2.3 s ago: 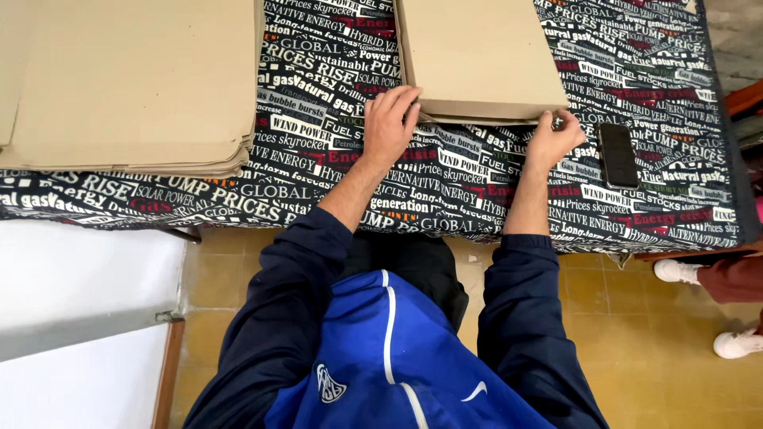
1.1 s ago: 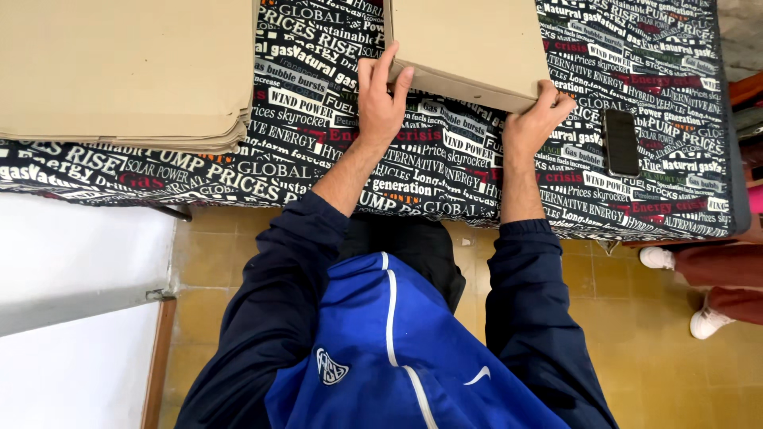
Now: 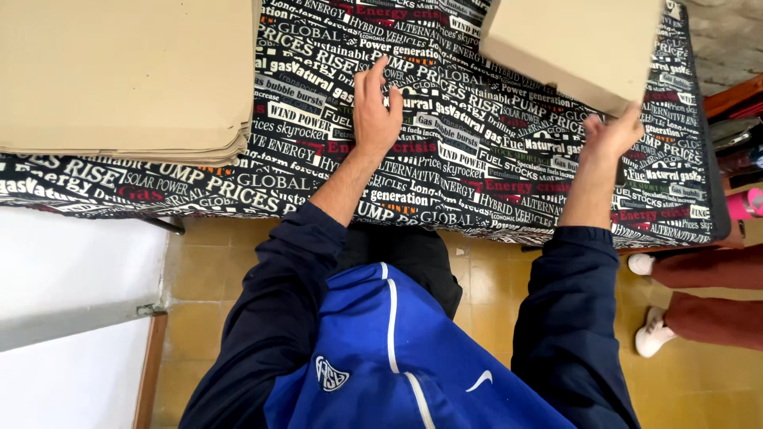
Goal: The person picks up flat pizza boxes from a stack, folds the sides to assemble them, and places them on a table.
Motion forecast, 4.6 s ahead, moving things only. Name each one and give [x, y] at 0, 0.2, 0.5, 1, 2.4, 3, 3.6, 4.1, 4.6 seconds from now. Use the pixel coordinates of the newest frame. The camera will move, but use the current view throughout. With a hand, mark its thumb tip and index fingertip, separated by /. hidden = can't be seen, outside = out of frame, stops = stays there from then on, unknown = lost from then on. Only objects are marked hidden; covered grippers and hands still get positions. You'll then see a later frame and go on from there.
assembled cardboard pizza box: [572, 45] [553, 53] [562, 39] [590, 5] outside outside [607, 43] stops
foldable cardboard pizza box tray: [125, 72] [125, 72] [125, 72] [125, 72] [125, 72] [125, 72] [125, 72] [143, 105] [152, 109]
left hand: [395, 87]/[385, 57] [396, 89]/[390, 61] [398, 93]/[397, 67] [402, 98]/[405, 78] [408, 100]/[410, 84] [414, 111]/[416, 98] [375, 130]/[379, 118] [234, 148]/[209, 131] [236, 132]/[212, 135]
right hand: [633, 101]/[627, 107] [577, 117]/[602, 117] [477, 70]/[524, 44] [515, 60]/[543, 45] [557, 51]/[585, 42] [542, 53]/[584, 35] [447, 113]/[458, 93] [461, 115]/[461, 103] [462, 114]/[462, 105]

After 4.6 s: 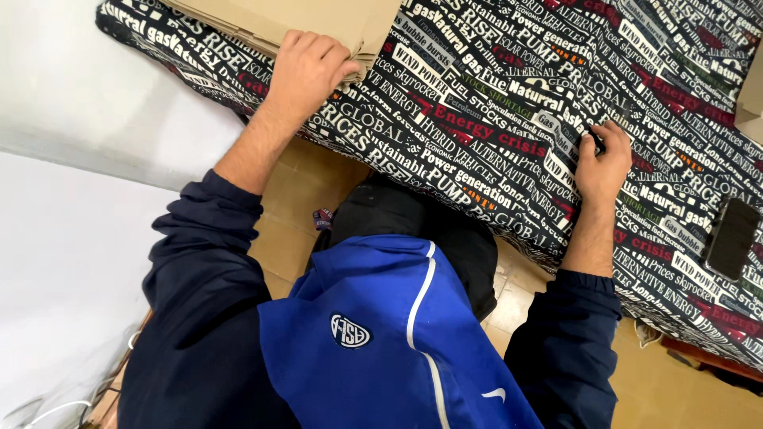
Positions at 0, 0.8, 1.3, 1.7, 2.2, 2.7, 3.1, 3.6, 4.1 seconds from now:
foldable cardboard pizza box tray: [292, 17] outside [518, 51] [543, 59] [571, 69] [580, 79] [587, 83] [595, 88] [598, 82]
left hand: [365, 65]/[342, 59] [400, 26]/[412, 34] [588, 147]/[591, 131] [541, 103]/[547, 86] [516, 98]/[523, 78] [485, 68]/[493, 56] [504, 73]/[502, 75] [527, 81]/[531, 75] [528, 84]/[531, 81]
right hand: [590, 135]/[594, 126] [592, 135]/[593, 130] [593, 145]/[609, 123] [609, 142]/[606, 131] [592, 124]/[596, 128] [605, 133]/[609, 136] [601, 129]/[626, 109] [581, 119]/[609, 102] [580, 116]/[604, 103]

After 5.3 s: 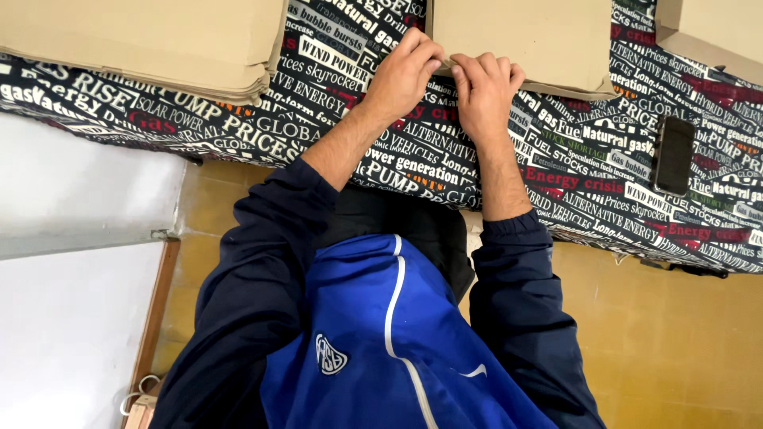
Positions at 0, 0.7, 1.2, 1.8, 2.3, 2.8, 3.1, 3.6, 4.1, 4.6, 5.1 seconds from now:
foldable cardboard pizza box tray: [520, 38] [525, 35] [489, 36] [517, 23] [518, 30] [518, 30] [517, 34] [525, 37] [520, 35] [490, 37] [512, 29]
left hand: [435, 61]/[439, 60] [435, 62]/[436, 63] [387, 42]/[399, 2] [493, 97]/[504, 76] [387, 41]/[403, 26] [424, 49]/[421, 46] [423, 43]/[418, 39] [426, 54]/[432, 56] [421, 52]/[425, 33] [386, 40]/[400, 21] [432, 50]/[444, 45]
right hand: [455, 66]/[452, 58] [452, 69]/[450, 71] [462, 131]/[456, 127] [497, 93]/[504, 64] [497, 91]/[501, 61] [474, 72]/[473, 63] [458, 66]/[456, 62] [463, 67]/[458, 62] [449, 66]/[449, 46] [456, 113]/[447, 110] [483, 92]/[488, 64]

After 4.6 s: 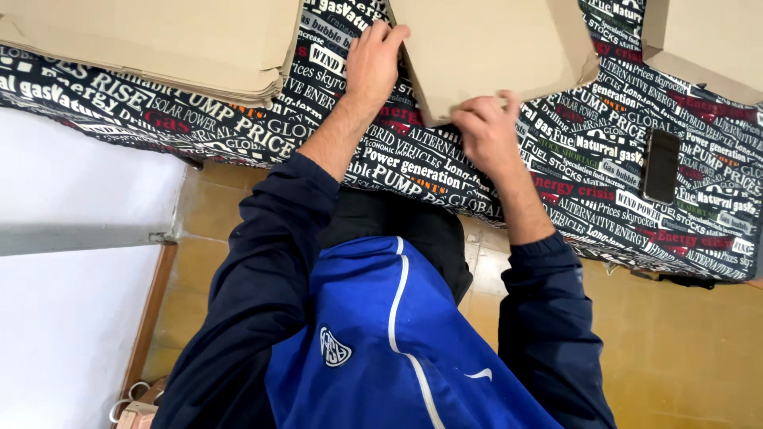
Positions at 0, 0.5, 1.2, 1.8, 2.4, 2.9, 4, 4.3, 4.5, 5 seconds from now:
foldable cardboard pizza box tray: [491, 48] [512, 40] [514, 36] [517, 35] [527, 45] [523, 46] [534, 58] [541, 68] [536, 70] [509, 54]
left hand: [392, 48]/[405, 31] [437, 58]/[448, 54] [418, 46]/[421, 41] [420, 51]/[432, 43] [442, 49]/[448, 41] [422, 50]/[437, 35] [453, 60]/[454, 52] [455, 64]/[457, 51] [436, 49]/[439, 30] [433, 63]/[439, 51]
right hand: [458, 118]/[450, 115] [484, 98]/[489, 73] [476, 94]/[478, 80] [484, 89]/[479, 85] [483, 90]/[478, 85] [480, 85]/[482, 84] [487, 79]/[489, 84] [484, 80]/[485, 86] [480, 86]/[480, 91] [517, 109]/[520, 105]

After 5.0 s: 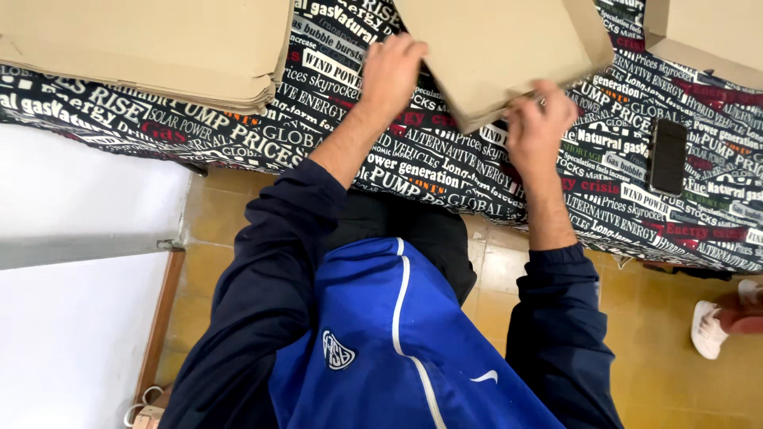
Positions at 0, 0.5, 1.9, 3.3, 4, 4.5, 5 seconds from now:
foldable cardboard pizza box tray: [501, 50] [508, 47] [514, 35] [523, 21] [521, 24] [486, 16] [546, 33]
left hand: [425, 63]/[430, 51] [399, 42]/[408, 18] [415, 58]/[432, 36] [430, 60]/[432, 65] [416, 48]/[417, 48] [412, 53]/[413, 45] [435, 57]/[441, 46]
right hand: [511, 106]/[514, 102] [473, 103]/[476, 79] [489, 101]/[495, 75] [446, 73]/[452, 75] [444, 77]/[445, 58] [497, 106]/[487, 95] [497, 93]/[502, 72]

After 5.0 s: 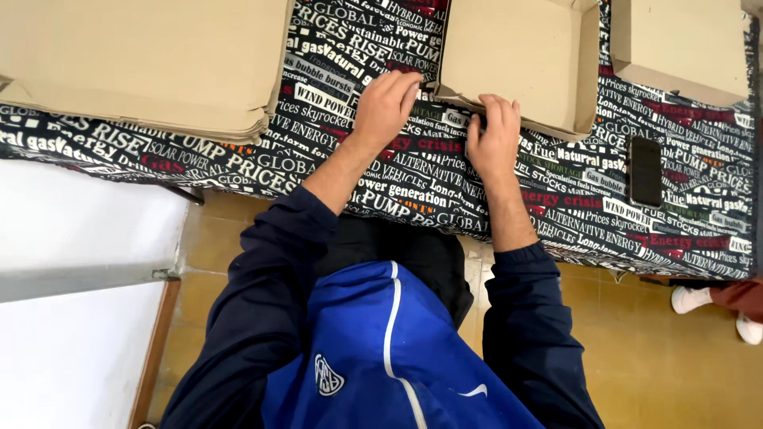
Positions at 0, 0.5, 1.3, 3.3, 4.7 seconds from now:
foldable cardboard pizza box tray: [517, 62] [511, 65] [522, 66] [533, 96] [522, 96]
cardboard pizza box lid: hidden hidden hidden [591, 20] [555, 44]
left hand: [417, 86]/[423, 76] [427, 88]/[429, 83] [449, 94]/[457, 79] [478, 111]/[471, 74] [494, 100]/[493, 58]
right hand: [478, 116]/[480, 97] [474, 122]/[478, 96] [486, 97]/[480, 94] outside [634, 118]/[640, 113]

